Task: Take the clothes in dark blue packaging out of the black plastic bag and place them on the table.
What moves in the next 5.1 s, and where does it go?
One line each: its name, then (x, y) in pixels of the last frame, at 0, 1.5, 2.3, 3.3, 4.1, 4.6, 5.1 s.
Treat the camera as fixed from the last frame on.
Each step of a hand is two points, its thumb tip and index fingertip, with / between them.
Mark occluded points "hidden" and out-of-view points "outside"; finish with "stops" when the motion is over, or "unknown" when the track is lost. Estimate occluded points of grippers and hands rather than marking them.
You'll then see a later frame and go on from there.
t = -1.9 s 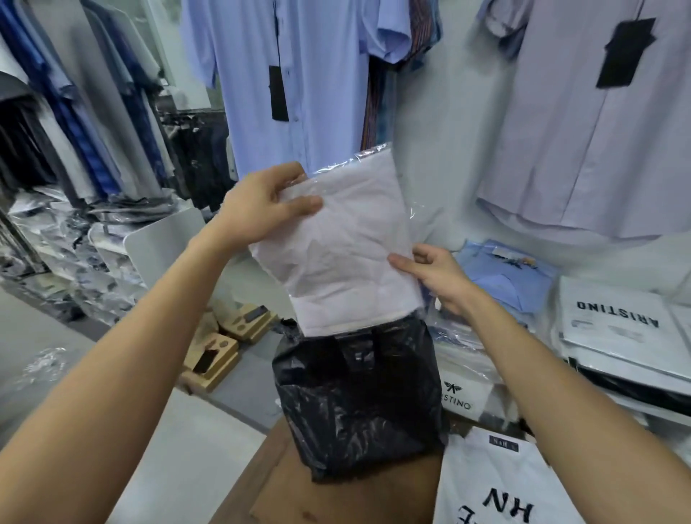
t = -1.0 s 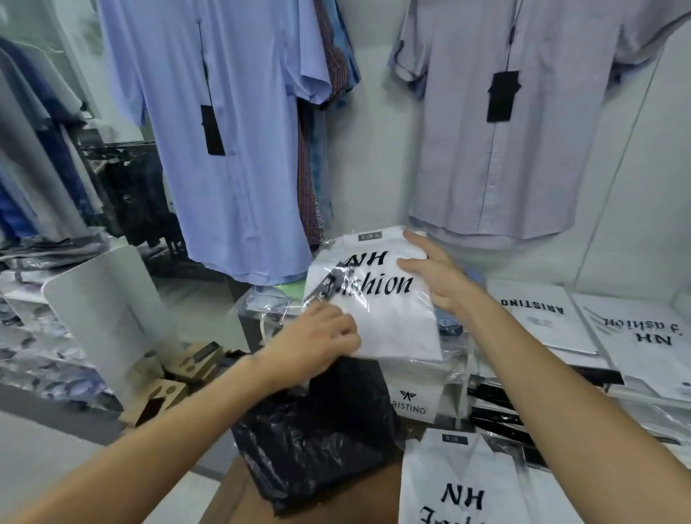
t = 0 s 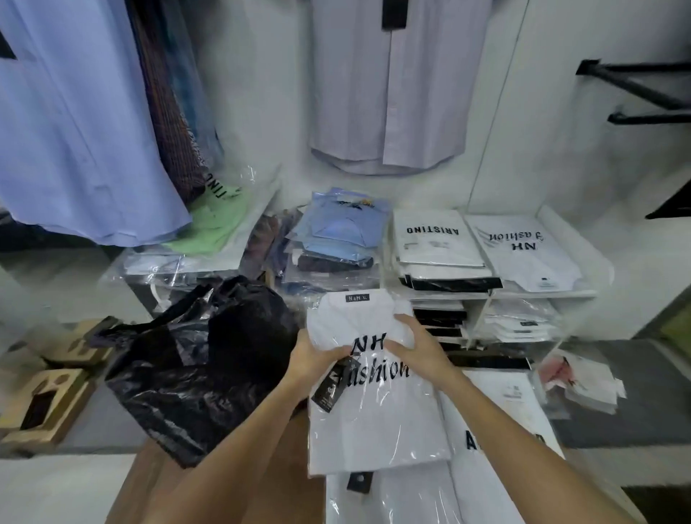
black plastic bag: (200, 365) (220, 389) (225, 384) stops
white NH Fashion shirt pack: (373, 384) (378, 421) stops
light blue checked shirt pack: hidden (184, 339) (189, 335) (175, 210) (217, 278) (190, 279) (247, 422)
left hand: (355, 348)/(327, 333) (166, 352)/(157, 343) (179, 324)/(185, 318) (102, 215)/(168, 238) (178, 250)/(182, 237) (164, 279)/(142, 234) (225, 386)/(236, 341)
right hand: (385, 344)/(393, 318) (222, 329)/(212, 331) (211, 336)/(218, 313) (204, 193)/(237, 202) (295, 264)/(249, 229) (251, 271)/(243, 243) (300, 391)/(288, 353)

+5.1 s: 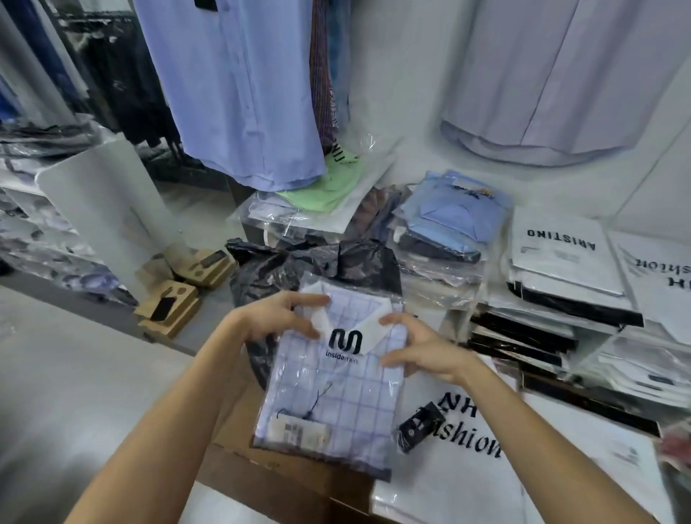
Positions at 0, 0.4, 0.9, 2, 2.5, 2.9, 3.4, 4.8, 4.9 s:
black plastic bag: (302, 276) (302, 276) (285, 290) (253, 304) (276, 328) stops
light blue checked shirt pack: (335, 376) (346, 401) (340, 407) stops
dark navy shirt pack with orange tag: hidden hidden hidden (286, 290) (280, 232) (295, 197) (337, 207) (364, 309) (371, 316)
left hand: (317, 337)/(332, 299) (322, 359)/(334, 336) (294, 274)/(298, 249) (270, 308)/(259, 316) (259, 254)/(231, 229) (267, 197)/(269, 192) (344, 221)/(346, 200) (359, 287)/(357, 257) (365, 298)/(360, 257)
right hand: (383, 365)/(378, 326) (392, 404)/(389, 371) (334, 306)/(330, 302) (301, 285)/(295, 283) (308, 199)/(312, 198) (338, 122)/(339, 119) (332, 210)/(342, 201) (378, 294)/(368, 227) (375, 307)/(384, 276)

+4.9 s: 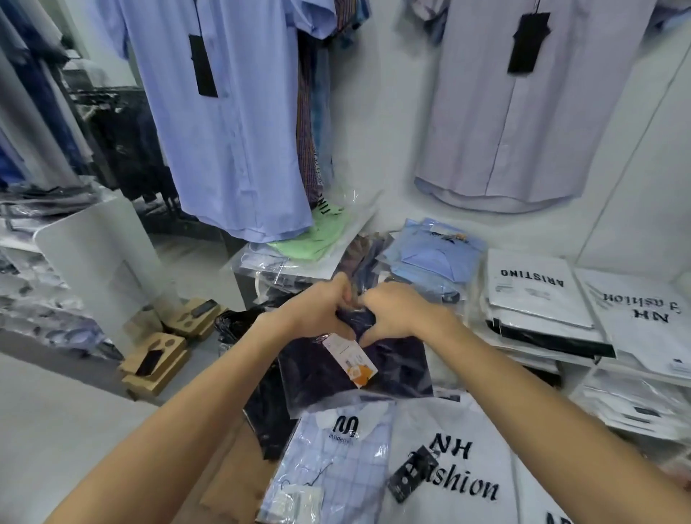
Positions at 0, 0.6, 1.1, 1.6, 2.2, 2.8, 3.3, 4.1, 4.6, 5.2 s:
black plastic bag: (265, 394) (265, 394) (265, 394) (265, 394) (268, 349) (258, 354) (248, 347) (206, 322) (263, 360) (236, 333)
dark navy shirt pack with orange tag: (356, 357) (343, 352) (337, 333) (328, 446) (319, 441) stops
slate blue Aristino shirt pack: hidden hidden hidden (289, 322) (289, 322) (289, 322) (289, 323) (270, 268) (294, 288) (271, 269)
left hand: (350, 339)/(344, 301) (333, 330)/(333, 295) (312, 330)/(315, 332) (312, 420)/(300, 404) (279, 328)/(280, 322) (276, 347)/(265, 339) (282, 332)/(276, 329) (253, 265)/(256, 235) (245, 298)/(264, 272) (255, 269)/(250, 256)
right hand: (359, 348)/(367, 318) (345, 350)/(359, 342) (359, 310)/(357, 304) (358, 437)/(376, 422) (324, 343)/(329, 327) (306, 344)/(318, 336) (315, 336)/(318, 312) (302, 242)/(299, 239) (333, 247)/(330, 248) (313, 228)/(322, 242)

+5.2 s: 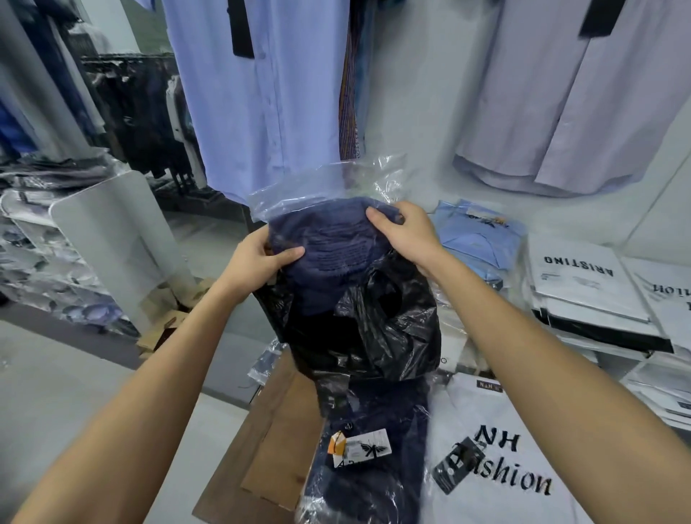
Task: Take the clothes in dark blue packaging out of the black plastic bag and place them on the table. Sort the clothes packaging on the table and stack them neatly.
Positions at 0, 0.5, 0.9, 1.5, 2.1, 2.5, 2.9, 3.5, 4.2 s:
black plastic bag: (362, 330) (348, 308) stops
slate blue Aristino shirt pack: (329, 251) (328, 216) (350, 248) (367, 238) (371, 224) (365, 366) (367, 435) (380, 409) (380, 409)
stack of white Aristino packs: (636, 505) (636, 505) (636, 505) (636, 505) (636, 505) (636, 505) (636, 505) (636, 505) outside
left hand: (305, 251)/(296, 235) (296, 215)/(290, 218) (301, 226)/(304, 231) (328, 245)/(335, 215) (333, 201)/(329, 177) (344, 309)/(342, 300) (345, 387)/(339, 373) (350, 363)/(339, 354) (599, 457)/(591, 439)
right hand: (368, 207)/(377, 222) (396, 179)/(369, 189) (385, 223)/(388, 235) (401, 227)/(416, 184) (416, 226)/(441, 198) (401, 330)/(399, 322) (402, 404)/(411, 397) (434, 402)/(454, 400) (639, 466)/(672, 466)

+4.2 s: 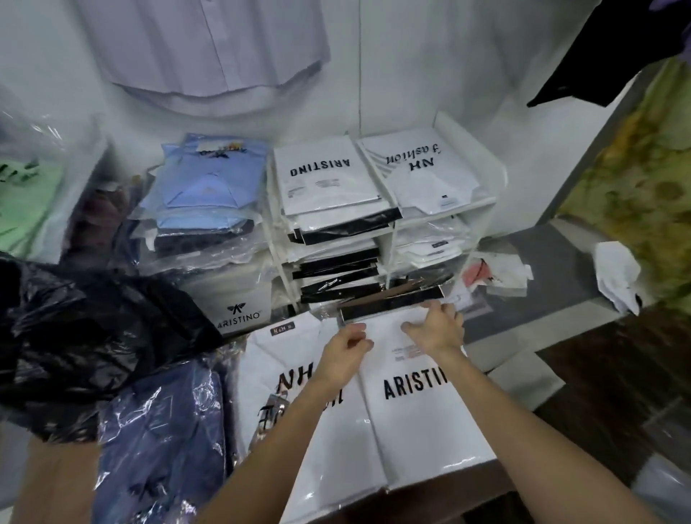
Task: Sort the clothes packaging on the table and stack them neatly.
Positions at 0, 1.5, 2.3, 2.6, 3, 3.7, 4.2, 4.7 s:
stack of white Aristino packs: (416, 389) (432, 380) (454, 331) (456, 314) (434, 306) (369, 324) (380, 332) (396, 332)
left hand: (370, 343)/(365, 328) (359, 346)/(359, 330) (389, 322)/(346, 297) (385, 295)/(331, 278) (383, 295)/(377, 287) (345, 338)/(338, 343) (283, 320)/(328, 349) (383, 345)/(368, 338)
right hand: (402, 326)/(424, 309) (424, 341)/(430, 321) (424, 302)/(424, 281) (415, 292)/(401, 264) (396, 293)/(386, 263) (394, 308)/(413, 316) (403, 312)/(425, 310) (404, 305)/(405, 310)

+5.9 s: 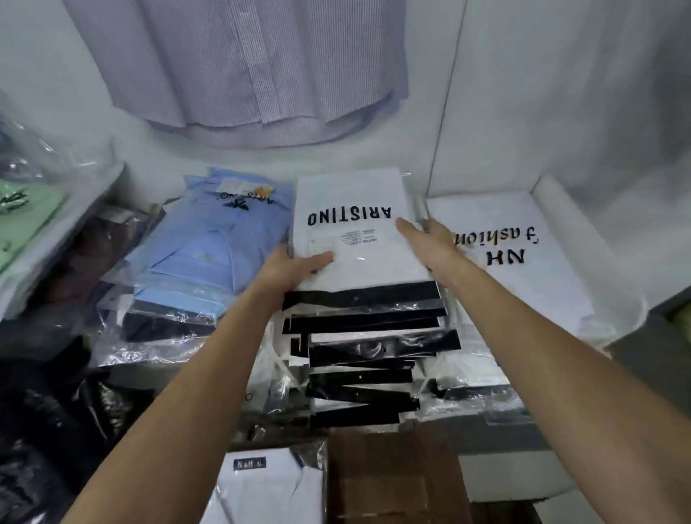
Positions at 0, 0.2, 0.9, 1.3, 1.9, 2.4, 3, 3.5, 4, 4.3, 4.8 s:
white NH Fashion shirt pack: (268, 492) (268, 492) (268, 492) outside outside (385, 518) (335, 457) (338, 482) (394, 426) (462, 392) (515, 278)
left hand: (332, 260)/(323, 247) (330, 261)/(325, 255) (254, 369)/(242, 350) outside/(195, 497) outside/(210, 500) outside/(310, 510) outside outside outside/(305, 468) (421, 498)/(370, 413) (504, 285)/(474, 223)
right hand: (397, 217)/(418, 217) (394, 224)/(414, 223) (368, 353)/(376, 340) (297, 509)/(320, 523) outside/(319, 507) outside (380, 482)/(404, 433) outside outside/(464, 457) (516, 517)/(561, 423) (597, 294)/(615, 257)

